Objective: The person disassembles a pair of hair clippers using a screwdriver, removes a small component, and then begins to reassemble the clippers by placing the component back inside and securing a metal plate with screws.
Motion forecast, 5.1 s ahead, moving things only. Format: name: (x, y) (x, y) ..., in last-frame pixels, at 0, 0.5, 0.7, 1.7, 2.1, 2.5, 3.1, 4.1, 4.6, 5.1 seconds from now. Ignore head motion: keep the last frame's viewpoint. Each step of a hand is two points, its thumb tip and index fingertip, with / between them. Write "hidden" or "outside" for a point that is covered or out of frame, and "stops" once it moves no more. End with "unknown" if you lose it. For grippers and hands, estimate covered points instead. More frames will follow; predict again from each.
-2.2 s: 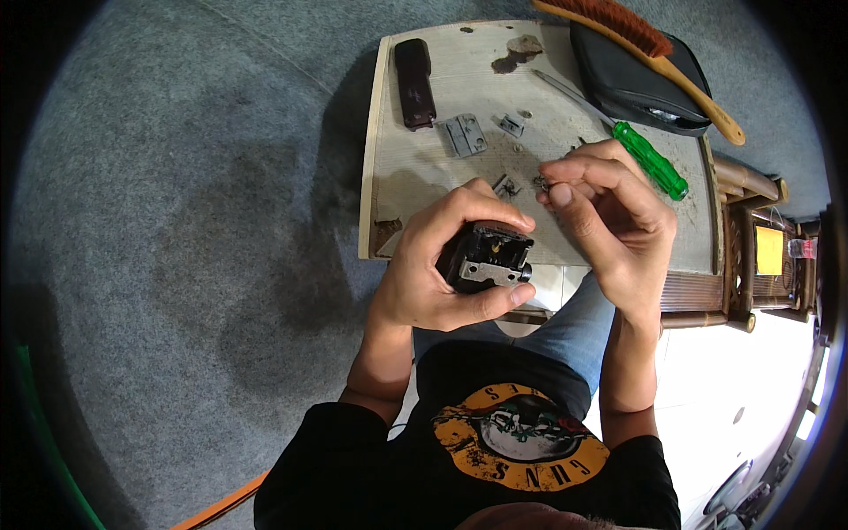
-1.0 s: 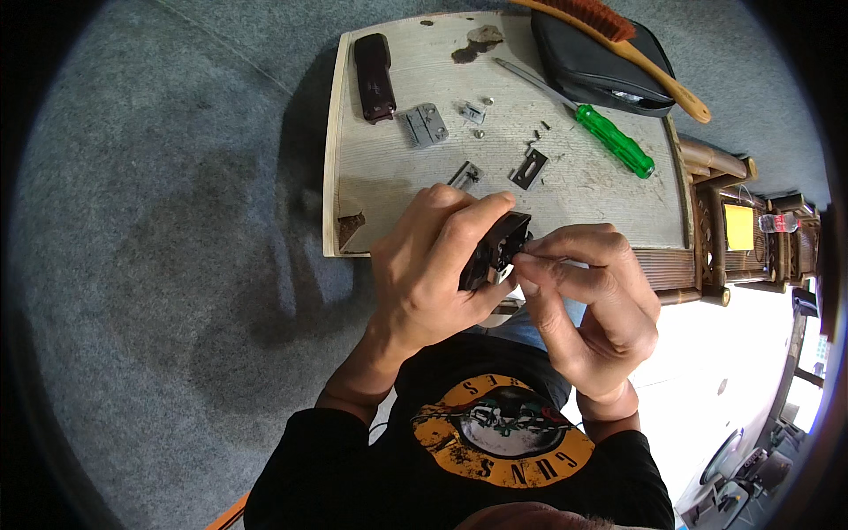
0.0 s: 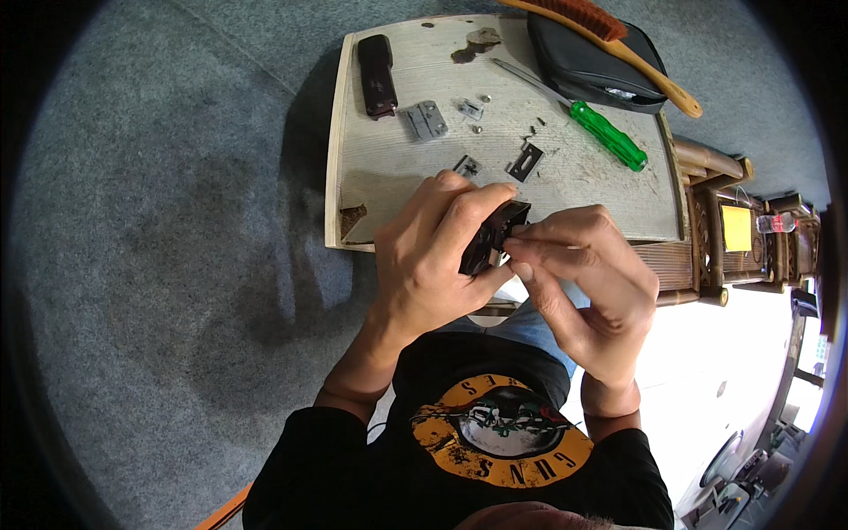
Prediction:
black hair clipper body: (492, 238) (481, 242) (479, 243) (478, 251) (481, 250) (485, 238) (486, 239) (492, 231) (496, 238) (504, 248)
small wire spring: hidden (510, 253) (512, 252) (495, 246) (502, 240) (502, 231) (516, 236) hidden hidden (529, 260)
left hand: (511, 249)/(510, 188) (517, 253)/(502, 191) (510, 250)/(501, 192) (512, 274)/(501, 211) (512, 266)/(496, 202) (513, 255)/(496, 191) (514, 255)/(500, 192) (520, 246)/(509, 186) (523, 247)/(509, 188) (544, 275)/(505, 200)
right hand: (524, 268)/(520, 249) (509, 269)/(524, 242) (517, 266)/(526, 243) (504, 248)/(515, 227) (518, 241)/(524, 223) (528, 245)/(534, 219) (531, 252)/(541, 236) (529, 267)/(520, 224) (526, 291)/(520, 258) (520, 292)/(524, 272)

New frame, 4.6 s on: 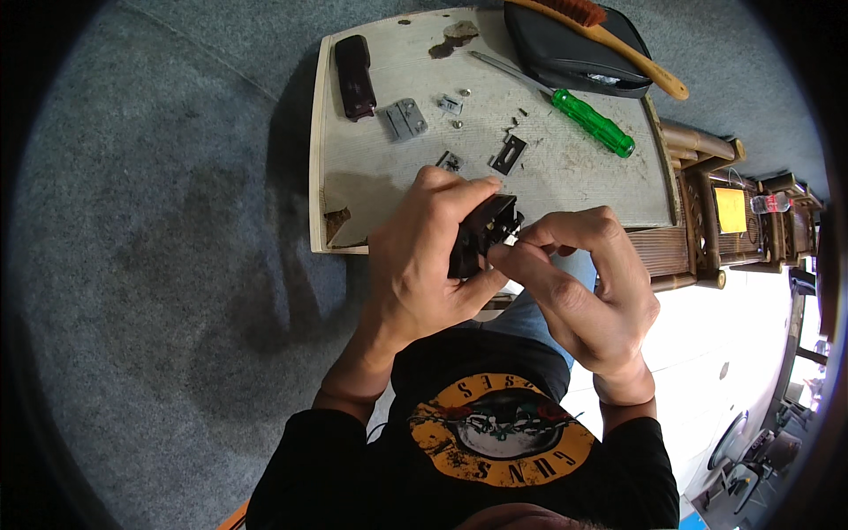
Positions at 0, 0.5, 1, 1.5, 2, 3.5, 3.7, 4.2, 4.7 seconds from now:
black hair clipper body: (481, 235) (489, 245) (497, 249) (496, 253) (499, 255) (492, 250) (490, 250) (428, 218) (411, 198)
small wire spring: hidden (515, 255) (517, 259) (519, 264) (520, 268) (532, 243) (528, 246) (546, 186) (525, 135)
left hand: (510, 242)/(490, 183) (532, 269)/(487, 195) (534, 264)/(511, 191) (533, 270)/(513, 195) (535, 266)/(507, 204) (526, 263)/(497, 200) (526, 267)/(492, 200) (467, 214)/(438, 156) (384, 155)/(420, 122)
right hand: (515, 287)/(505, 254) (508, 289)/(509, 268) (523, 294)/(525, 269) (517, 297)/(516, 271) (521, 294)/(532, 273) (524, 274)/(535, 261) (522, 273)/(533, 263) (554, 221)/(564, 203) (543, 151)/(550, 146)

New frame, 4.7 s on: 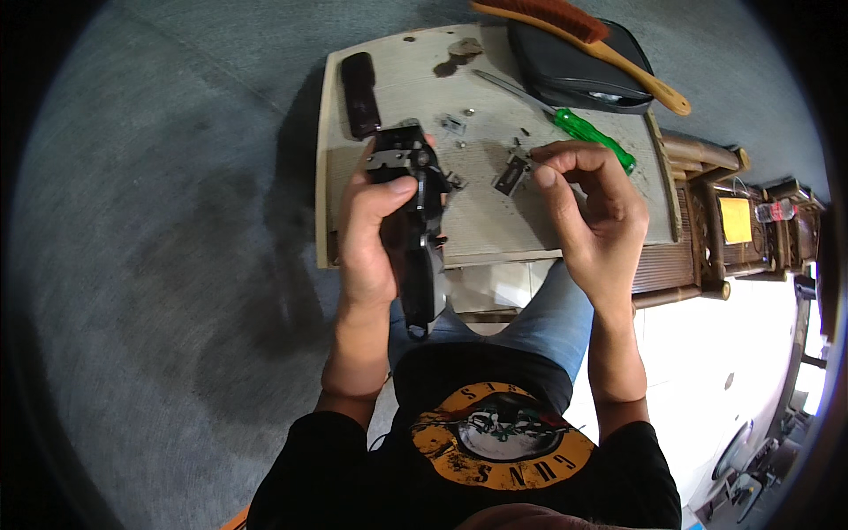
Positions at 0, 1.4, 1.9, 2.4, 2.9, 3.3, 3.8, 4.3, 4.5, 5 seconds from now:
black hair clipper body: (413, 219) (417, 221) (420, 221) (421, 220) (421, 218) (424, 218) (457, 234) (460, 259) (477, 271) (491, 272)
small wire spring: (525, 155) (522, 150) (519, 153) (518, 154) (518, 153) (516, 154) (497, 234) (502, 250) (519, 262) (514, 275)
left hand: (387, 178)/(423, 142) (414, 179)/(440, 158) (440, 207)/(435, 163) (445, 207)/(442, 169) (451, 208)/(439, 165) (459, 209)/(439, 166) (491, 260)/(469, 181) (511, 275)/(457, 197) (517, 280)/(465, 206) (531, 290)/(487, 210)
right hand: (543, 172)/(550, 166) (540, 159)/(539, 152) (535, 167)/(535, 159) (535, 170)/(534, 163) (534, 167)/(533, 159) (530, 168)/(532, 160) (506, 246)/(520, 225) (499, 279)/(512, 262) (508, 293)/(524, 277) (516, 302)/(524, 296)

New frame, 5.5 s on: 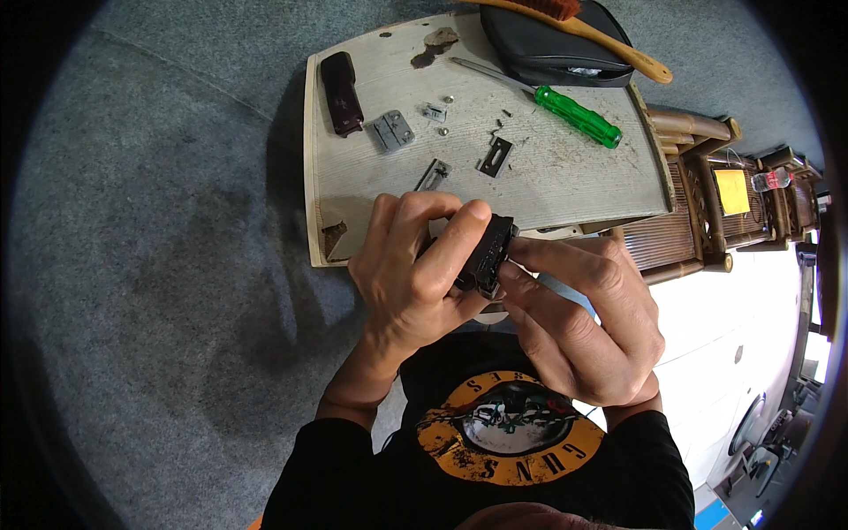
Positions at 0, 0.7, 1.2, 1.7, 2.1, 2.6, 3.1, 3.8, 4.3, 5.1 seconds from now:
black hair clipper body: (485, 254) (486, 256) (486, 253) (482, 250) (475, 247) (468, 246) (464, 245) (467, 254) stops
left hand: (527, 276)/(478, 196) (527, 276)/(493, 195) (527, 277)/(489, 197) (528, 277)/(464, 201) (525, 278)/(460, 193) (520, 270)/(458, 191) (520, 271)/(454, 193) (513, 265)/(464, 199) (520, 272)/(463, 197) (517, 275)/(467, 196)
right hand: (517, 299)/(523, 273) (516, 300)/(543, 260) (515, 299)/(543, 256) (512, 297)/(536, 250) (507, 292)/(529, 250) (496, 297)/(521, 241) (501, 281)/(521, 250) (502, 273)/(519, 260) (501, 278)/(522, 261) (509, 274)/(528, 258)

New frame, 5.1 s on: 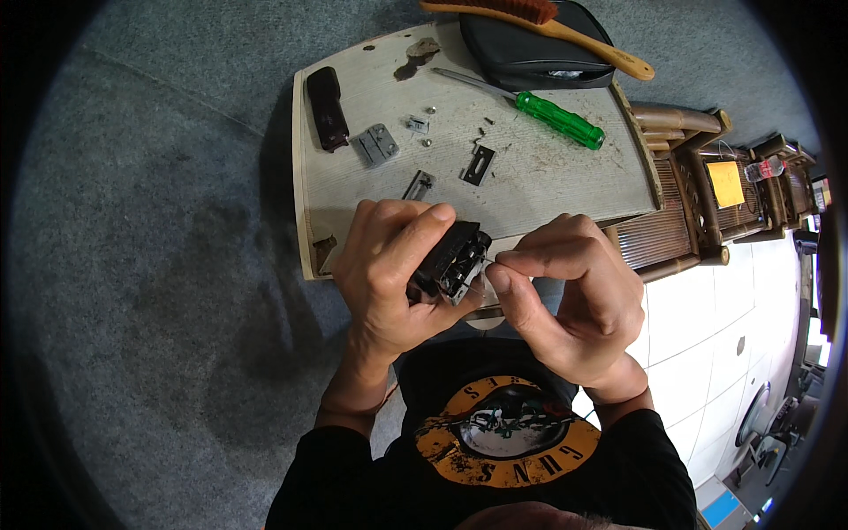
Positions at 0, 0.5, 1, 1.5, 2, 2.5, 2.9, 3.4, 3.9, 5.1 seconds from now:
black hair clipper body: (450, 262) (457, 260) (453, 259) (456, 260) (452, 267) (448, 272) (447, 275) (448, 275) (449, 277) (425, 269)
small wire spring: (482, 268) (482, 272) (478, 279) (481, 277) (479, 282) (471, 285) (475, 286) (472, 285) (475, 288) hidden
left hand: (503, 281)/(449, 205) (490, 258)/(443, 208) (495, 255)/(442, 206) (511, 275)/(446, 212) (497, 318)/(431, 220) (493, 328)/(425, 228) (497, 328)/(425, 233) (499, 318)/(432, 233) (495, 324)/(435, 235) (424, 291)/(425, 233)
right hand: (492, 281)/(510, 264) (496, 272)/(515, 267) (492, 269)/(511, 263) (495, 264)/(517, 262) (492, 271)/(515, 266) (478, 293)/(501, 283) (486, 301)/(496, 279) (485, 294)/(494, 275) (488, 294)/(494, 277) (467, 271)/(474, 258)

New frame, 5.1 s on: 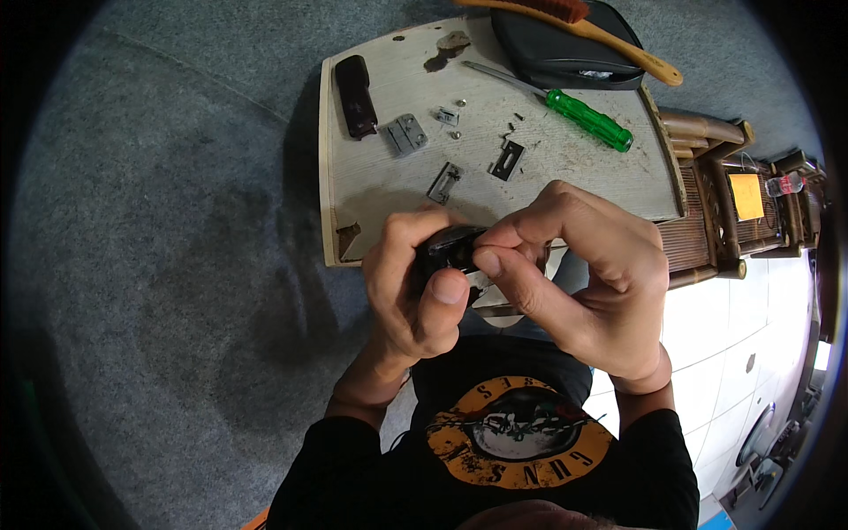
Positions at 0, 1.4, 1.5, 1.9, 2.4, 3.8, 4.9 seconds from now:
black hair clipper body: (450, 261) (461, 272) (464, 272) (468, 276) (467, 268) (456, 262) (464, 268)
left hand: (449, 282)/(452, 225) (504, 334)/(446, 227) (509, 331)/(449, 228) (513, 325)/(456, 232) (507, 315)/(454, 230) (469, 319)/(452, 222) (473, 343)/(455, 231)
right hand: (493, 265)/(501, 252) (496, 301)/(510, 285) (501, 300)/(513, 284) (510, 300)/(516, 287) (503, 296)/(512, 283) (499, 286)/(502, 268) (509, 284)/(509, 275)

